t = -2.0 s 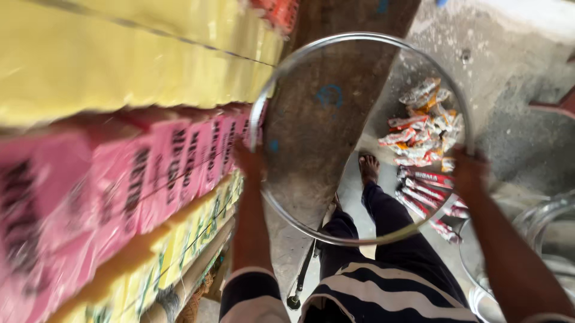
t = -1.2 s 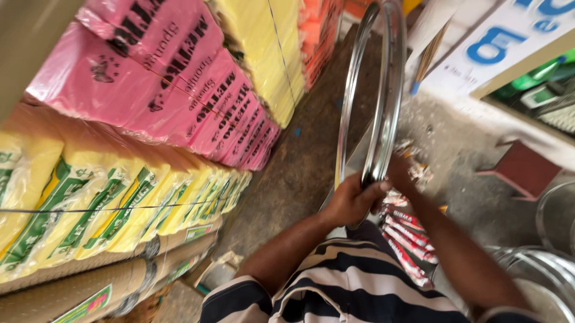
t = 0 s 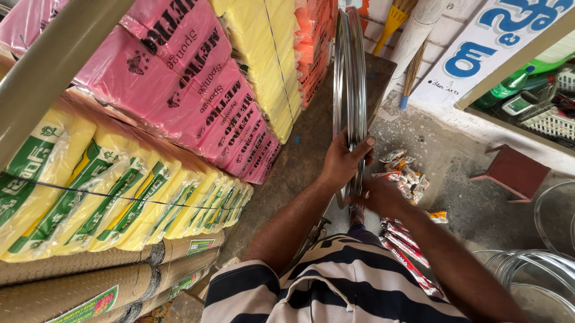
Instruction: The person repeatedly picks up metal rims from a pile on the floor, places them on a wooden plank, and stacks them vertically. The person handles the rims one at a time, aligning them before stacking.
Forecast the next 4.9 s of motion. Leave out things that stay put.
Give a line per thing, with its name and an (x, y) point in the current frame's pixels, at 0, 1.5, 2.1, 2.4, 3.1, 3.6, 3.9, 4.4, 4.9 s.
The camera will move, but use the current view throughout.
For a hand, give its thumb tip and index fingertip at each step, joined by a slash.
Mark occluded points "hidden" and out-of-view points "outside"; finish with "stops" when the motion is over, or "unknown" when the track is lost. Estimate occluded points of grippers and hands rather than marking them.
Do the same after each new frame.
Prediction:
chrome bicycle wheel rim: (350, 106) (352, 101) (354, 98) (355, 95) (359, 94) (351, 102) (351, 104) stops
left hand: (371, 140)/(367, 140) (371, 140)/(364, 139) (348, 130)/(363, 141) (336, 126)/(365, 144) (342, 126)/(368, 134) (353, 157)/(352, 154) (352, 152)/(352, 147) (351, 159)/(348, 159) (358, 167)/(358, 161)
right hand: (352, 201)/(358, 195) (345, 195)/(352, 199) (351, 183)/(353, 182) (337, 199)/(341, 199) (344, 196)/(349, 200) (356, 180)/(358, 178) (364, 171)/(361, 178) (401, 140)/(392, 140) (351, 85)/(371, 63)

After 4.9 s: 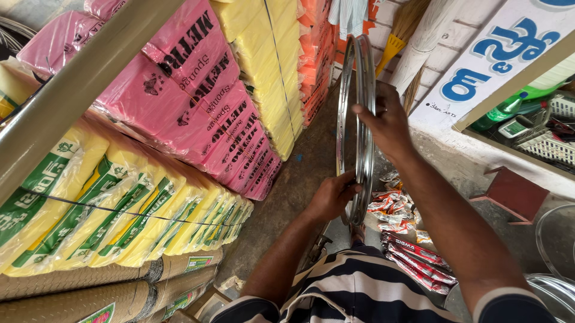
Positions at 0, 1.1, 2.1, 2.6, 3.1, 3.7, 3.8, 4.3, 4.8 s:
chrome bicycle wheel rim: (357, 128) (350, 176) (337, 176) (342, 178) (380, 152) (355, 142) (354, 145) (353, 146) (351, 153)
left hand: (362, 187)/(362, 180) (285, 152)/(279, 154) (280, 141)/(275, 151) (283, 142)/(276, 144) (372, 235)/(374, 229) (374, 189)/(364, 205) (376, 181)/(368, 196) (368, 179)/(363, 179) (369, 187)/(364, 184)
right hand: (355, 109)/(373, 88) (429, 192)/(420, 200) (399, 192)/(402, 203) (401, 197)/(409, 205) (464, 148)/(453, 154) (332, 245)/(332, 229) (328, 255)/(327, 238) (336, 247)/(338, 237) (342, 236)/(351, 234)

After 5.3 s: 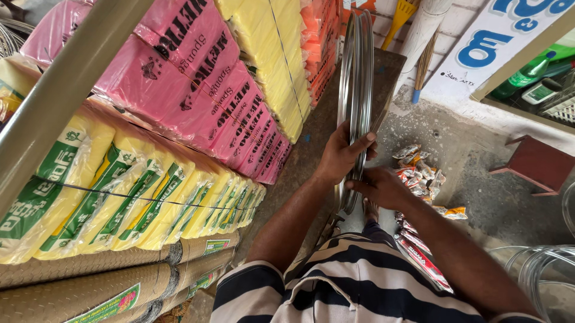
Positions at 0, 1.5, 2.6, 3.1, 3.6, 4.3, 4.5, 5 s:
chrome bicycle wheel rim: (357, 108) (361, 97) (372, 85) (368, 88) (370, 86) (369, 97) (387, 133) (366, 153)
left hand: (371, 135)/(367, 131) (369, 135)/(366, 125) (357, 167)/(360, 151) (357, 165)/(358, 152) (357, 166)/(357, 152) (338, 158)/(334, 152) (319, 160)/(313, 155) (293, 133)/(285, 130)
right hand: (350, 190)/(358, 192) (346, 204)/(351, 204) (366, 167)/(370, 171) (365, 160)/(366, 166) (370, 154)/(375, 149) (391, 92)/(417, 61) (452, 128)/(463, 118) (442, 179)/(436, 180)

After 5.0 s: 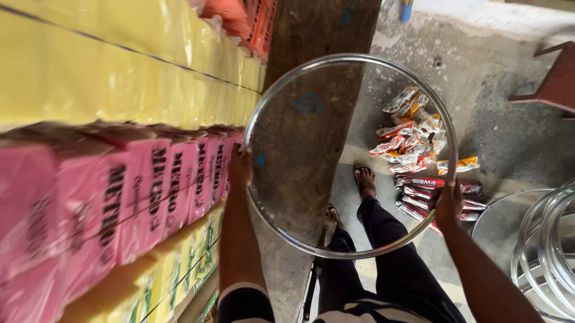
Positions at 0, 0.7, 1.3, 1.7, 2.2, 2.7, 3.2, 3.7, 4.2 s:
chrome bicycle wheel rim: (349, 156) (327, 143) (329, 150) (326, 146) (332, 149) (390, 143) (344, 248) (311, 246) (315, 253)
left hand: (248, 147)/(236, 142) (231, 148)/(236, 156) (236, 145)/(238, 152) (230, 151)/(234, 159) (238, 157)/(238, 163) (288, 179)/(279, 171) outside/(382, 306) outside outside/(341, 317)
right hand: (453, 178)/(444, 174) (414, 145)/(416, 155) (409, 156)/(419, 164) (411, 129)/(416, 138) (412, 130)/(421, 140) (496, 166)/(506, 168) (442, 262)/(404, 224) (333, 309)/(332, 290) outside/(339, 307)

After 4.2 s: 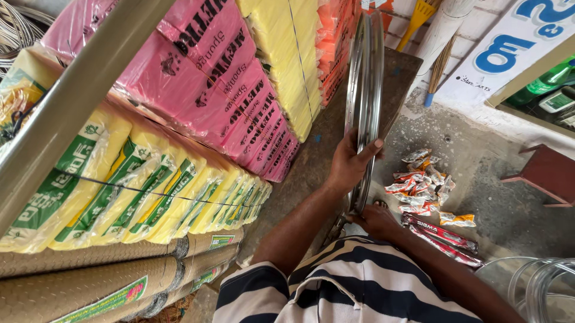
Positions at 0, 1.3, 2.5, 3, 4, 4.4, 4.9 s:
chrome bicycle wheel rim: (365, 115) (378, 107) (372, 107) (375, 99) hidden hidden (407, 119)
left hand: (380, 142)/(375, 138) (397, 153)/(391, 147) (393, 155)/(387, 147) (385, 154)/(381, 146) outside outside (450, 138)/(452, 137)
right hand: (348, 218)/(354, 219) (368, 199)/(380, 207) (370, 199)/(374, 196) (366, 191)/(365, 184) (431, 248)/(434, 243) (525, 292)/(513, 276) outside

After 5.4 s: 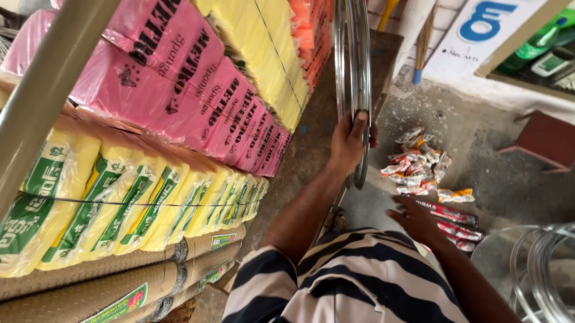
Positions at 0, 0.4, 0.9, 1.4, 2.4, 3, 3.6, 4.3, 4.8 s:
chrome bicycle wheel rim: (354, 85) (347, 89) (346, 68) (331, 81) (367, 92) (379, 86) (366, 99) (374, 95) (403, 121)
left hand: (363, 113)/(368, 119) (349, 116)/(358, 121) (349, 119)/(356, 113) (309, 100)/(317, 102) (353, 107)/(364, 105) (378, 137)/(390, 144) (367, 133)/(382, 131) (390, 145)/(386, 145) (319, 149)/(319, 146)
right hand: (388, 213)/(395, 198) (349, 196)/(353, 194) (356, 187)/(356, 174) outside (439, 165)/(450, 139) (379, 176)/(380, 177) (374, 195)/(377, 193) (359, 92)/(385, 52) (474, 128)/(483, 110)

